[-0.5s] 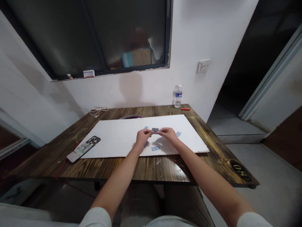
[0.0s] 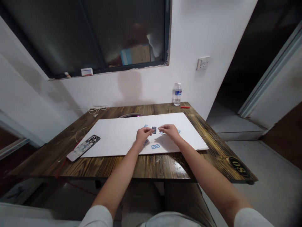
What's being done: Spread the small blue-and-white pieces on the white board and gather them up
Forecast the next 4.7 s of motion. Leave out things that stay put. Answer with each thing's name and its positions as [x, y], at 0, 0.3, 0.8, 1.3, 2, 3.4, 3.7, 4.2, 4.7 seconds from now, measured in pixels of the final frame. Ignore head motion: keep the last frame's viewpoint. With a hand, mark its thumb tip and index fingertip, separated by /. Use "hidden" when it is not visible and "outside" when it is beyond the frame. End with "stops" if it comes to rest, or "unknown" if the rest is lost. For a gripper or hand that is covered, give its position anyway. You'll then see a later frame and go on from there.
small blue-and-white packet: [179, 132] [179, 132] [177, 133] [164, 128] hidden hidden hidden hidden hidden
small blue-and-white packet: [162, 133] [162, 133] [162, 133] [162, 133] [162, 133] [162, 133] [162, 132] [160, 130] [156, 131]
right hand: [158, 128]/[159, 130] [174, 128]/[175, 127] [177, 136]/[179, 133] [163, 128]/[167, 127] [157, 127]/[160, 127] [160, 135]/[163, 132] [161, 135]/[163, 131] [159, 134]/[160, 129] [155, 135]/[157, 128]

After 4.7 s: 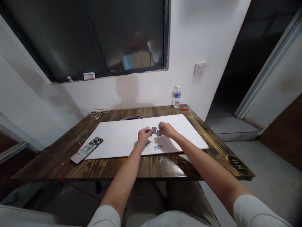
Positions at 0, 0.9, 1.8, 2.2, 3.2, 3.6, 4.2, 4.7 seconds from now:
stack of blue-and-white packets: [154, 131] [170, 142] [173, 147] [173, 148] [156, 132] [161, 137] [159, 134] [151, 129]
small blue-and-white packet: [175, 139] [175, 139] [175, 139] [175, 139] [175, 138] [164, 136] hidden hidden
left hand: [155, 130]/[153, 131] [170, 144]/[168, 144] [171, 148]/[171, 148] [170, 147]/[172, 147] [157, 132]/[156, 133] [161, 138]/[160, 139] [158, 134]/[158, 135] [151, 129]/[150, 129]
right hand: [158, 136]/[159, 129] [169, 143]/[172, 143] [175, 149]/[174, 149] [174, 149]/[175, 150] [174, 139]/[175, 137] [164, 141]/[165, 134] [161, 141]/[162, 137] [159, 155]/[157, 151]

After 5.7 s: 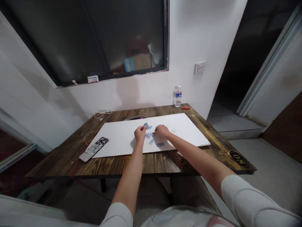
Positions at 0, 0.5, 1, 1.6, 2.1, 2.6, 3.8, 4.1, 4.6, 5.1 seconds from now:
stack of blue-and-white packets: [146, 126] [146, 126] [146, 126] [147, 126] [147, 126] [148, 126] [144, 125] [145, 126] [153, 129] [143, 125]
small blue-and-white packet: [153, 134] [152, 134] [152, 134] [153, 134] [153, 134] [152, 126] hidden hidden hidden hidden
left hand: [146, 127]/[146, 127] [146, 127]/[146, 127] [146, 127]/[146, 127] [146, 127]/[146, 127] [146, 126]/[146, 127] [148, 127]/[148, 128] [144, 126]/[144, 127] [145, 126]/[145, 127] [154, 129]/[152, 131] [143, 125]/[143, 126]
right hand: [153, 134]/[156, 133] [151, 136]/[153, 131] [151, 137]/[152, 132] [151, 137]/[153, 132] [152, 137]/[153, 133] [151, 125]/[152, 126] [149, 128]/[149, 126] [150, 122]/[149, 122] [152, 126]/[153, 125] [150, 134]/[147, 131]

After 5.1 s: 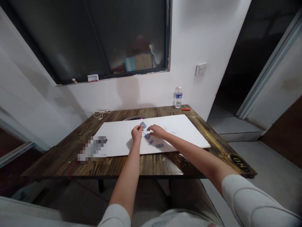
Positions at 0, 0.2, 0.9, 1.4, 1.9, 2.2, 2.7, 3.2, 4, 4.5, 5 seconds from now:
stack of blue-and-white packets: [143, 125] [143, 125] [143, 126] [150, 128] [153, 129] [151, 128] [150, 128] [150, 127] [156, 131] [151, 127] [148, 126]
small blue-and-white packet: [159, 146] [159, 146] [159, 146] [159, 146] [159, 146] [159, 146] [159, 146] [157, 144] [157, 131] hidden hidden
small blue-and-white packet: [148, 136] [148, 136] [149, 139] [157, 128] [155, 129] hidden hidden hidden hidden hidden hidden
left hand: [143, 125]/[143, 127] [142, 126]/[142, 127] [143, 126]/[143, 128] [151, 127]/[150, 129] [155, 129]/[153, 131] [152, 127]/[151, 129] [151, 127]/[149, 129] [151, 127]/[149, 129] [156, 130]/[155, 132] [152, 127]/[150, 128] [149, 125]/[147, 127]
right hand: [149, 135]/[147, 132] [149, 138]/[147, 136] [150, 137]/[151, 137] [157, 129]/[156, 131] [157, 132]/[154, 133] [158, 137]/[156, 136] [160, 147]/[160, 145] [160, 146]/[158, 142] [156, 131]/[159, 132] [153, 133]/[154, 135] [156, 154]/[153, 149]

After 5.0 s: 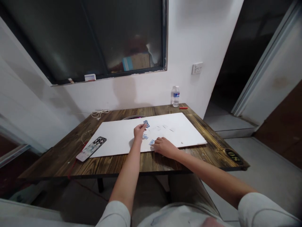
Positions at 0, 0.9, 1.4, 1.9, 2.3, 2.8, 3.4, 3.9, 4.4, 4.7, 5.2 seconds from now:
stack of blue-and-white packets: [146, 124] [148, 126] [152, 128] [156, 131] [155, 131] [144, 124] [145, 124] [147, 125] [150, 126] [154, 127] [156, 129]
small blue-and-white packet: [152, 143] [157, 150] [158, 133] [157, 131] hidden hidden hidden hidden hidden hidden hidden
small blue-and-white packet: [145, 137] [145, 137] hidden hidden hidden [146, 137] [153, 145] [155, 147] [157, 137] [156, 127] hidden
left hand: [147, 124]/[146, 125] [150, 125]/[148, 127] [153, 128]/[152, 129] [157, 131]/[155, 134] [156, 131]/[154, 133] [145, 123]/[144, 125] [146, 124]/[145, 125] [148, 125]/[146, 126] [151, 126]/[150, 128] [155, 127]/[153, 130] [157, 129]/[155, 131]
right hand: [155, 152]/[152, 147] [158, 151]/[159, 152] [159, 134]/[157, 136] [161, 133]/[157, 134] [160, 133]/[155, 132] [147, 148]/[143, 139] [157, 152]/[153, 150] [158, 150]/[155, 150] [160, 137]/[158, 139] [159, 129]/[155, 129] [159, 133]/[158, 126]

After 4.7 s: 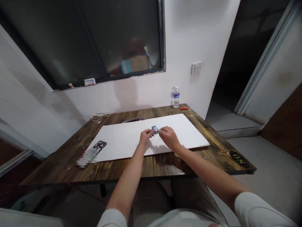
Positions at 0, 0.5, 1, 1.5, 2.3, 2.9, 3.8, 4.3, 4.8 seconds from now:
stack of blue-and-white packets: [155, 130] [156, 132] [159, 137] [159, 143] [158, 133] [152, 129] [160, 133] [161, 133] [156, 130]
small white-backed packet: hidden hidden hidden hidden hidden [173, 133] [162, 131] hidden hidden
left hand: [155, 130]/[154, 133] [157, 132]/[156, 134] [160, 138]/[158, 138] [159, 147]/[158, 147] [159, 135]/[157, 135] [154, 130]/[151, 131] [160, 134]/[157, 135] [162, 136]/[159, 137] [157, 131]/[155, 132]
right hand: [160, 132]/[156, 132] [159, 136]/[158, 129] [160, 136]/[161, 137] [162, 144]/[161, 144] [165, 130]/[165, 132] [174, 133]/[174, 135] [162, 132]/[163, 136] [160, 134]/[163, 137] [165, 148]/[164, 143]

